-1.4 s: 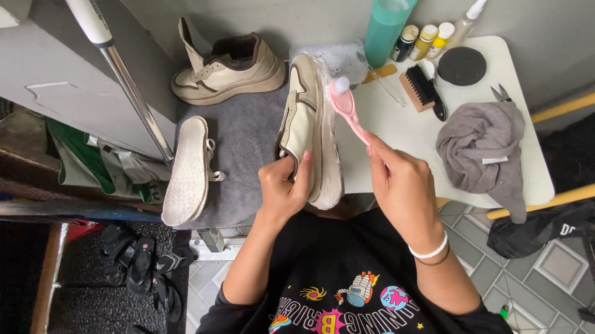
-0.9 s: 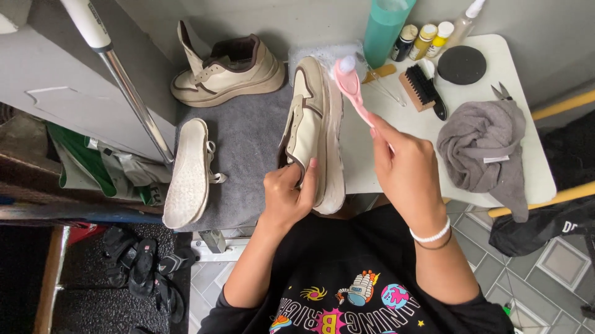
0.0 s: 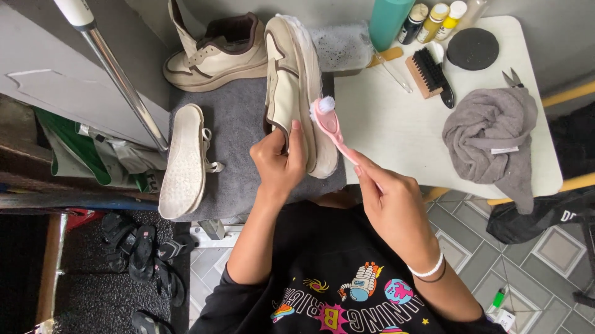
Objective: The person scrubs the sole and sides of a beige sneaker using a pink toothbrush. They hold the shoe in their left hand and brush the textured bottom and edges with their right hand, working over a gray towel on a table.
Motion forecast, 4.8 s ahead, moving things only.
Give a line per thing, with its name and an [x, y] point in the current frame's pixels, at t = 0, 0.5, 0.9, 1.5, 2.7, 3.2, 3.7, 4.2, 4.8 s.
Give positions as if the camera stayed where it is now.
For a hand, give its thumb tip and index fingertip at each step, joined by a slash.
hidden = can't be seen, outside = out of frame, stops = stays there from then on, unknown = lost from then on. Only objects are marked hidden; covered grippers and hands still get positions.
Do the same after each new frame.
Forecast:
beige sneaker: [297, 95] [298, 89] [279, 88] [296, 91] [295, 116] [294, 120] [291, 122] [294, 108] [292, 104]
pink toothbrush: [339, 142] [349, 148] [348, 172] [352, 152] [338, 127] [337, 131] [333, 139] [332, 144] [336, 160]
left hand: [289, 123]/[288, 161] [290, 117]/[290, 156] [268, 114]/[274, 153] [276, 112]/[279, 148] [255, 113]/[268, 126] [255, 110]/[253, 120] [253, 115]/[249, 125] [259, 96]/[266, 109] [256, 94]/[269, 104]
right hand: [362, 171]/[350, 152] [372, 182]/[361, 161] [373, 200]/[360, 181] [372, 182]/[362, 163] [358, 160]/[348, 140] [358, 165]/[347, 144] [358, 170]/[343, 149] [358, 175]/[346, 157] [359, 186]/[348, 168]

